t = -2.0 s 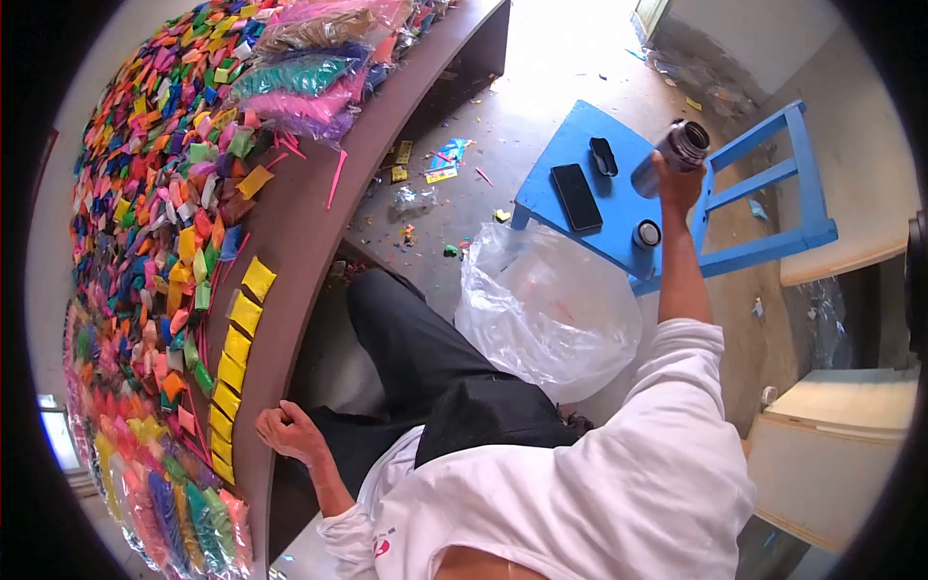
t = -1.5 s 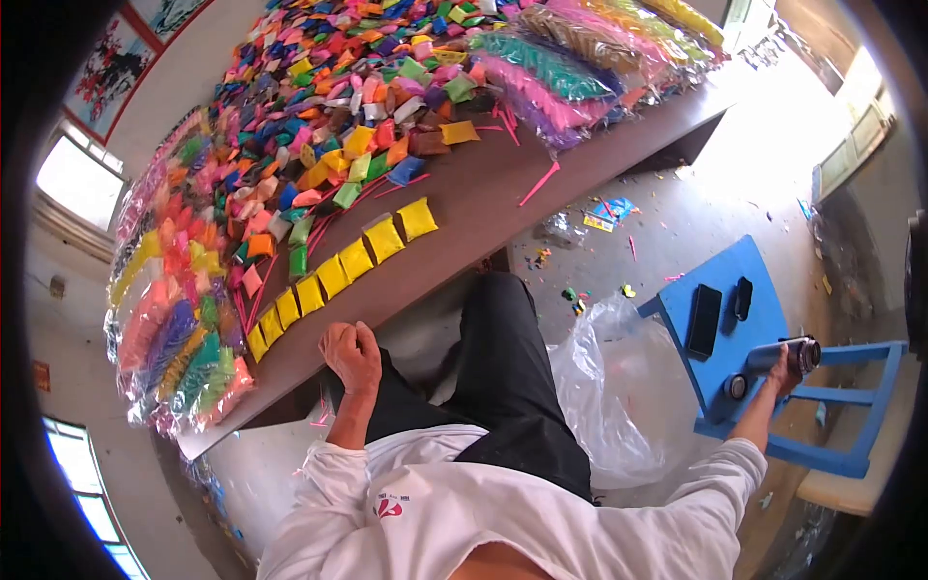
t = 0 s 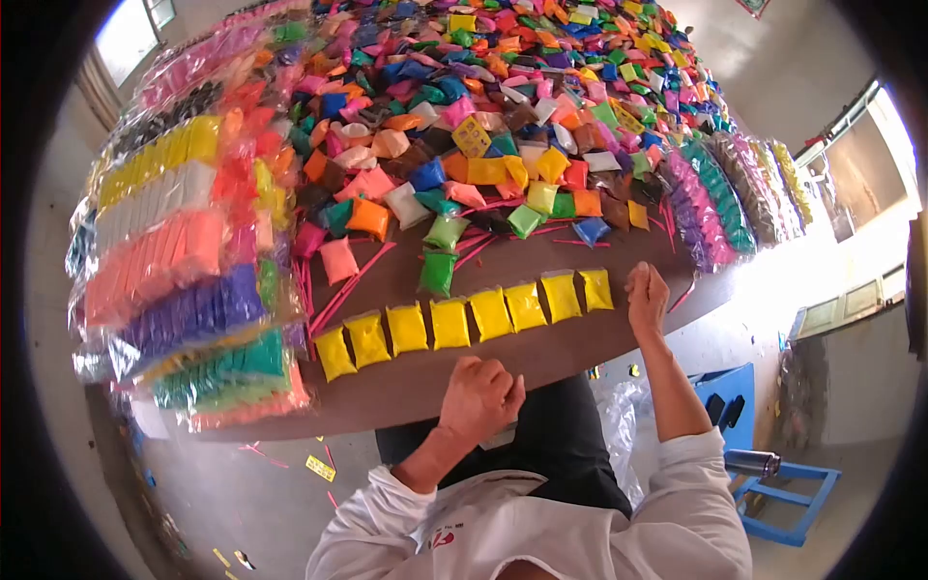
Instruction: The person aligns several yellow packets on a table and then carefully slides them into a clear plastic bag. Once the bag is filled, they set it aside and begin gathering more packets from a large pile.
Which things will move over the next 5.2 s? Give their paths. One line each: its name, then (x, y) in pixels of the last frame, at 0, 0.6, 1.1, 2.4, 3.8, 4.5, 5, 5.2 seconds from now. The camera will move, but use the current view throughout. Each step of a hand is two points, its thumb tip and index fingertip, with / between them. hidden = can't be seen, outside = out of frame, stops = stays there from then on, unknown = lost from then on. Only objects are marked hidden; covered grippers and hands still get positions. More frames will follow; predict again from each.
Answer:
golden yellow packet: (638, 215) (638, 215) (638, 215) (659, 217) (652, 203) stops
left hand: (521, 382)/(505, 391) (520, 376)/(511, 384) (645, 319)/(629, 315) (594, 233)/(579, 252) (600, 255)/(600, 249) (602, 255)/(589, 257) (600, 257)/(594, 254) (600, 258)/(589, 261)
right hand: (637, 263)/(629, 277) (634, 265)/(631, 282) (660, 266)/(647, 282) (672, 212)/(662, 203) (472, 138)/(471, 132) (588, 89)/(600, 85) (442, 109)/(451, 79) (446, 136)/(445, 126)

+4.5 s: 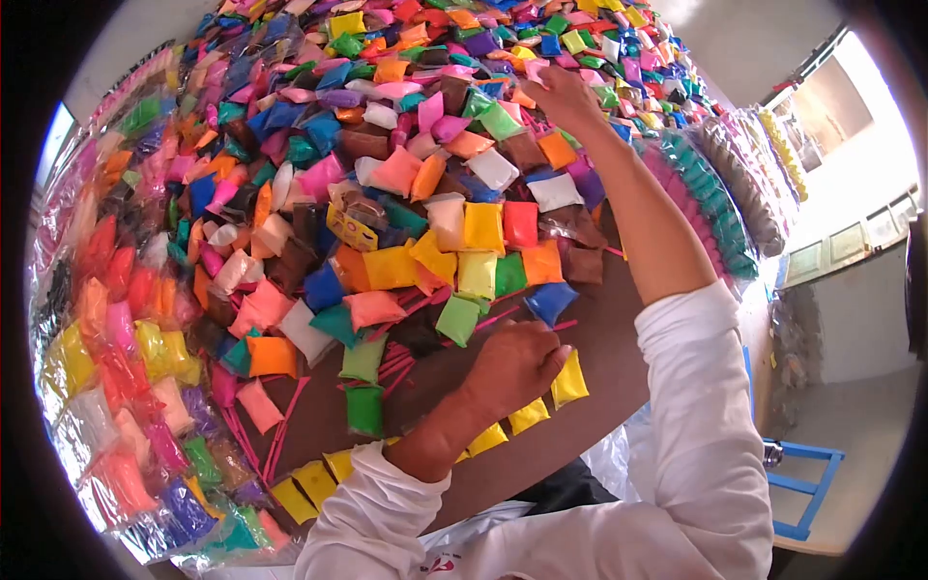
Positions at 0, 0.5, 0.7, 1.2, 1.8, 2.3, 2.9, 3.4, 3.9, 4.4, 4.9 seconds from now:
yellow packet: (347, 23) (347, 23) (347, 23) (347, 23) (347, 23) (347, 23) (347, 23) (347, 23) (347, 23) (347, 23) (345, 44)
left hand: (567, 351)/(550, 353) (565, 355)/(556, 346) (564, 355)/(551, 355) (568, 349)/(562, 344) (563, 352)/(557, 346) (565, 349)/(568, 337) (559, 351)/(562, 343) (565, 361)/(560, 358) (560, 343)/(564, 336) (583, 357)/(587, 353) (564, 361)/(568, 354)
right hand: (524, 86)/(540, 73) (320, 171)/(327, 119) (325, 226)/(326, 201) (345, 63)/(371, 57) (290, 216)/(293, 205) (289, 111)/(299, 81) (390, 94)/(398, 85) (328, 67)/(335, 34) (327, 111)/(345, 103) (344, 27)/outside (351, 52)/(370, 28)

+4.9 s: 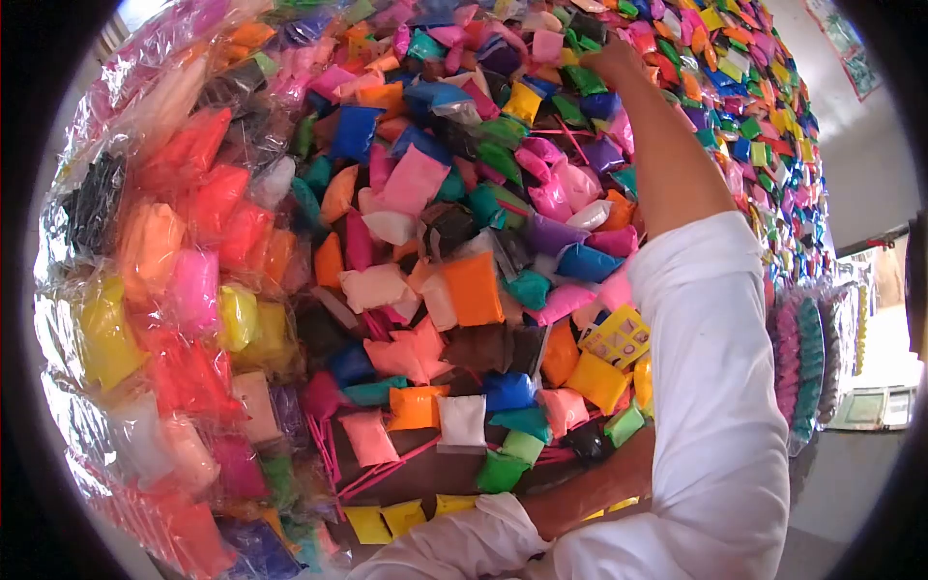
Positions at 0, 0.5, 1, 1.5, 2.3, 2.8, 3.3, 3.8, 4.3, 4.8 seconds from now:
yellow packet: hidden hidden (546, 113) (657, 165) (644, 159) (644, 159) (644, 159) (644, 159) (678, 163) (731, 377)
yellow packet: (581, 48) (571, 68) (546, 72) (683, 184) (686, 201) (688, 212) (688, 212) (691, 206) (701, 167) (749, 386)
yellow packet: hidden hidden hidden hidden (609, 79) (643, 82) (726, 179) (694, 200) (717, 164) (752, 405)
left hand: (683, 470)/(683, 463) (685, 471)/(683, 465) (698, 462)/(695, 455) (684, 460)/(667, 458) (666, 474)/(665, 464) (684, 461)/(671, 459) (686, 460)/(667, 457) (686, 460)/(668, 458) (686, 459)/(668, 456) (690, 451)/(674, 448)
right hand: (581, 57)/(604, 42) (555, 59)/(561, 48) (544, 85)/(552, 59) (653, 162)/(651, 159) (607, 85)/(613, 66) (657, 85)/(657, 81) (728, 165)/(718, 157) (680, 219)/(689, 183) (691, 180)/(698, 160) (742, 390)/(742, 377)

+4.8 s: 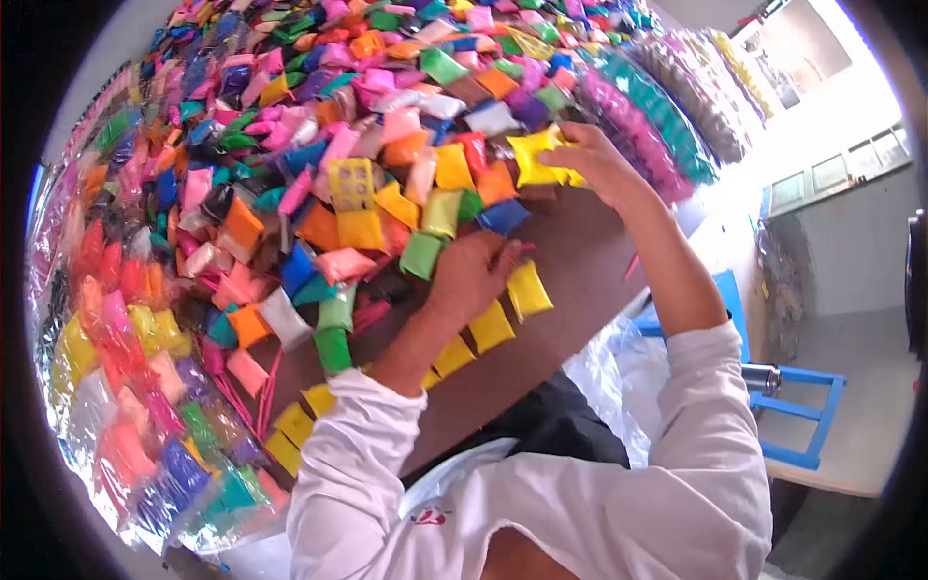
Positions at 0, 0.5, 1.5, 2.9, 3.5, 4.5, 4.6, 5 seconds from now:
yellow packet: (534, 159) (547, 220) (547, 220) (482, 359) (488, 364) (494, 357) (495, 357) (528, 345)
yellow packet: (551, 152) (572, 210) (583, 200) stops
yellow packet: (568, 167) (604, 230) hidden (608, 242) stops
left hand: (516, 247)/(505, 255) (500, 286)/(485, 300) (505, 401)/(498, 406) (491, 412)/(491, 400) (492, 413)/(489, 405) stops
right hand: (542, 160)/(545, 152) (572, 214)/(567, 198) (586, 225)/(599, 195) (488, 404)/(484, 388) (494, 387)/(479, 378) (498, 384)/(482, 375) (492, 385)/(478, 376) (532, 375)/(522, 350)

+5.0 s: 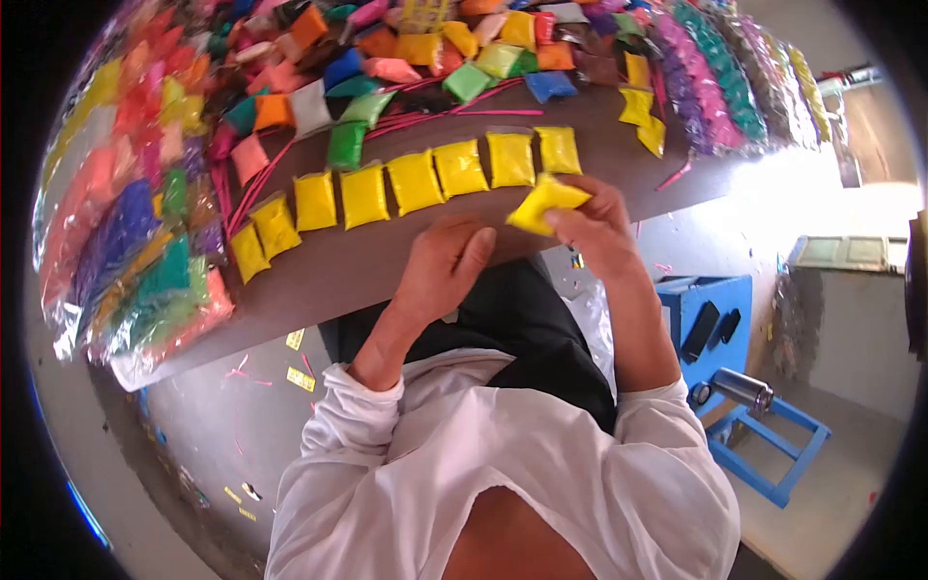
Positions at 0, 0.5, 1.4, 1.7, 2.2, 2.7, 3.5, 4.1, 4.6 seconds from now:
yellow packet: (547, 204) (600, 152) (563, 137) (569, 135) (568, 126) (565, 138) stops
yellow packet: (635, 106) (635, 106) (635, 106) (635, 106) (635, 106) (633, 94) (505, 210) (508, 215) (513, 212)
yellow packet: (558, 149) (558, 149) (532, 149) (526, 145) (526, 138) (532, 146) stops
yellow packet: (510, 158) (510, 158) (498, 170) (495, 168) (494, 159) stops
right hand: (547, 212)/(543, 186) (619, 175)/(610, 143) (546, 162)/(562, 120) (503, 197)/(512, 145) (514, 173)/(524, 131) (626, 104)/(640, 100) (504, 226)/(489, 218) (505, 207)/(489, 196) (507, 229)/(500, 210)

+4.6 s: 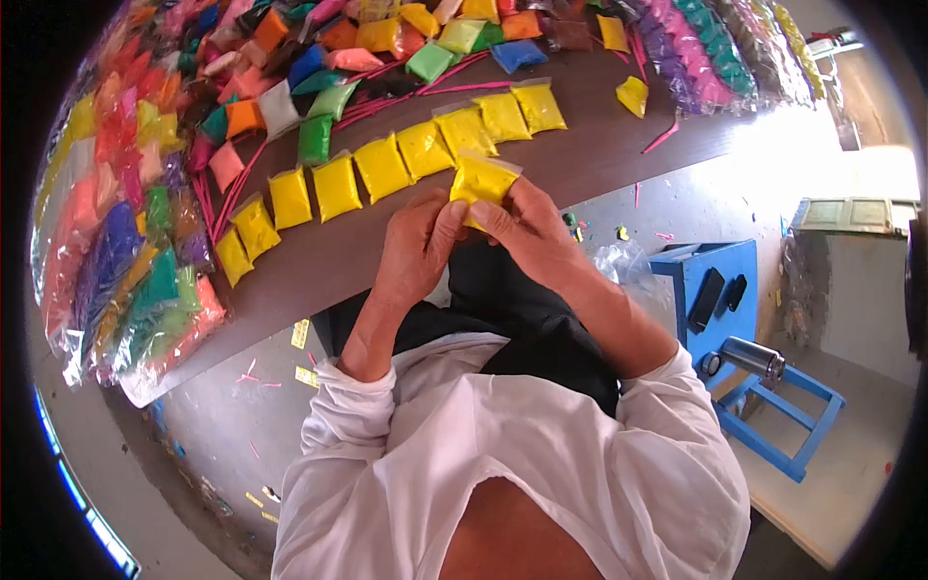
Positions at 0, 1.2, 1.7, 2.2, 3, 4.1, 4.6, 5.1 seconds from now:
yellow packet: (538, 106) (538, 106) (524, 97) (530, 107) (530, 107) (530, 107) (512, 111) (493, 115)
yellow packet: (481, 186) (560, 95) (556, 105) stops
yellow packet: (502, 117) (502, 117) (489, 113) (499, 110) (499, 110) (499, 110) (479, 118) (459, 127)
yellow packet: (464, 132) (464, 132) (464, 132) (464, 132) (464, 132) hidden (492, 115) (426, 157)
yellow packet: (425, 149) (425, 149) (425, 149) (411, 152) (403, 145) (412, 151) (458, 136) (386, 163)
yellow packet: (381, 167) (381, 167) (381, 167) (381, 167) hidden (340, 179) (368, 173) (368, 173)
yellow packet: (336, 187) (336, 187) (336, 187) (336, 187) (311, 206) (329, 186) stops
yellow packet: (289, 197) (289, 197) (289, 197) (289, 197) (268, 210) (279, 220) stops
left hand: (466, 208)/(462, 225) (473, 214)/(461, 225) (467, 219)/(456, 227) (465, 231)/(462, 223) (471, 238)/(470, 207) (473, 232)/(463, 230) (467, 232)/(458, 235) (349, 247)/(345, 258)
right hand: (476, 204)/(469, 185) (542, 119)/(549, 89) (475, 147)/(471, 121) (399, 177)/(395, 156) (297, 221)/(270, 189) (409, 171)/(386, 139) (456, 128)/(460, 82) (479, 146)/(499, 93)

